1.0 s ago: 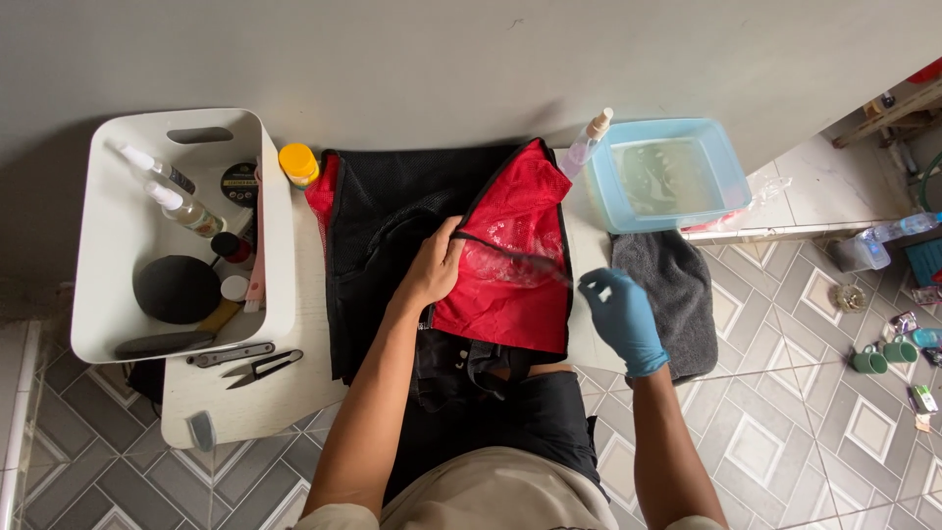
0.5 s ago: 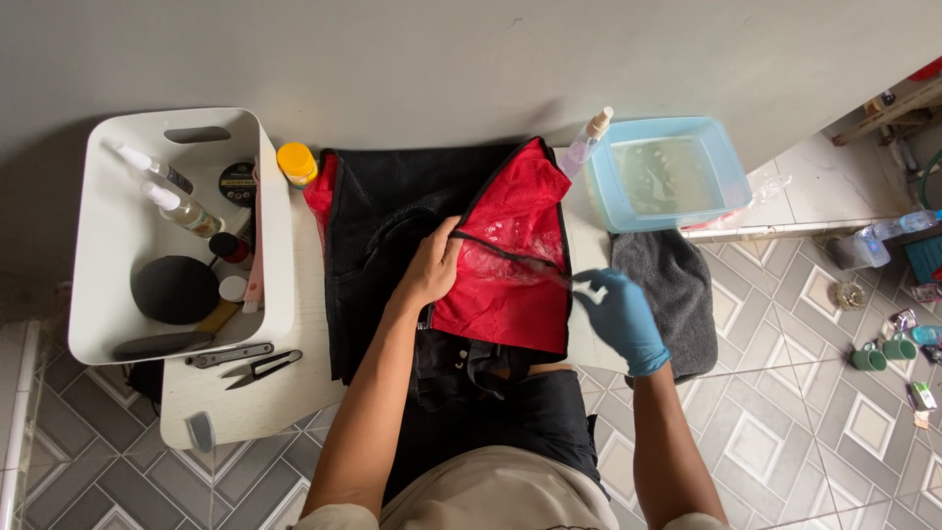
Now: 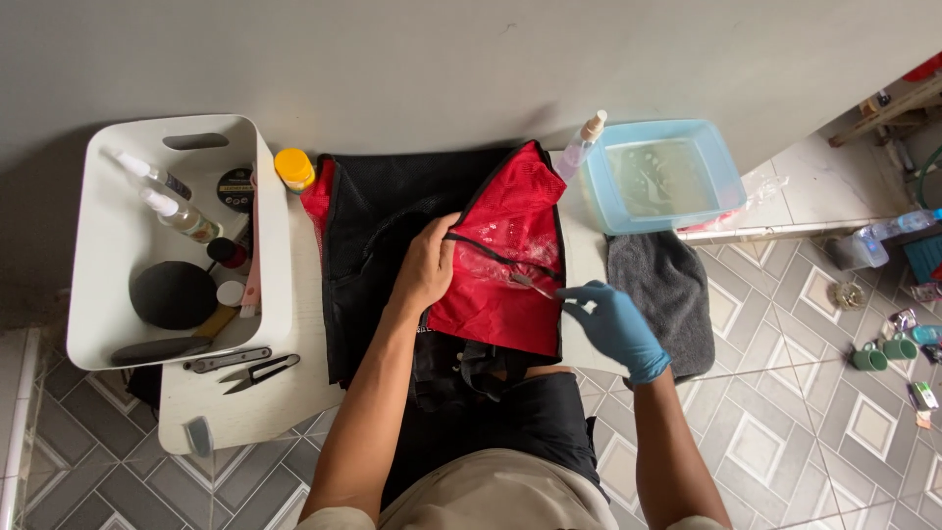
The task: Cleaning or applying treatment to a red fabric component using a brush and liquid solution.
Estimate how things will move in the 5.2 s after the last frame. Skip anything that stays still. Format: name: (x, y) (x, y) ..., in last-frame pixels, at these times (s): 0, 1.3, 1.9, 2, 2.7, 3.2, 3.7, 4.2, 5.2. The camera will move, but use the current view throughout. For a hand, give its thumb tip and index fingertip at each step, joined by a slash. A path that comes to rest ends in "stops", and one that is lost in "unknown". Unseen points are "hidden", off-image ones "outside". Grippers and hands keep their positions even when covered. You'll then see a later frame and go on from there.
small toothbrush-style scrubbing brush: (548, 293) (545, 272) (559, 255) (570, 243) (552, 260) (671, 184) (525, 259) (514, 262) (510, 230)
left hand: (446, 236)/(463, 213) (441, 252)/(452, 264) (443, 253)/(457, 265) (443, 254)/(457, 267) (448, 257)/(458, 268) (468, 258)/(453, 267) (451, 255)/(466, 236) (450, 260)/(469, 229) (448, 261)/(466, 218)
right hand: (562, 310)/(556, 295) (566, 284)/(557, 273) (574, 263)/(566, 252) (579, 257)/(574, 245) (566, 268)/(560, 256) (671, 184)/(669, 177) (551, 261)/(538, 250) (530, 271)/(518, 261) (522, 240)/(516, 229)

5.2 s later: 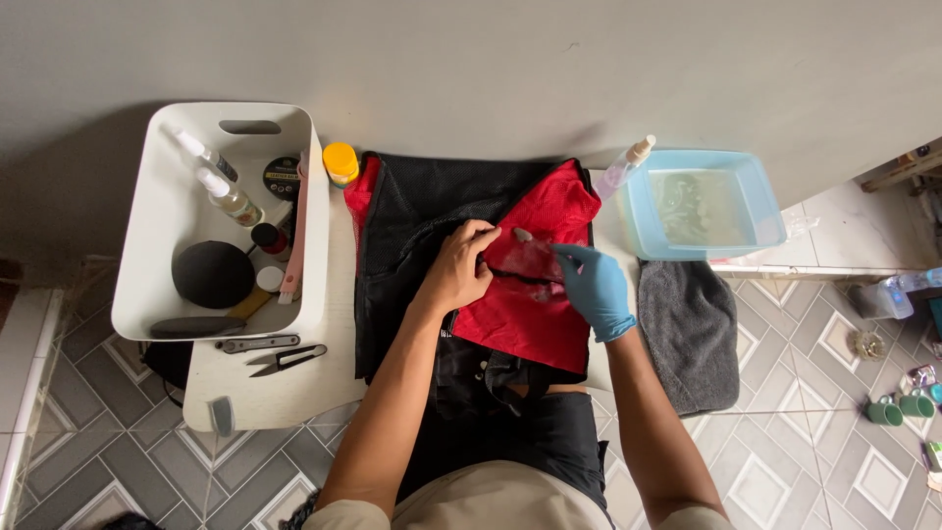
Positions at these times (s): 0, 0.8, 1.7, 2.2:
small toothbrush-style scrubbing brush: (546, 247) hidden (518, 269) (528, 250)
right hand: (558, 258)/(552, 247) (659, 239)/(653, 227) (534, 276)/(523, 265) (541, 258)/(528, 247)

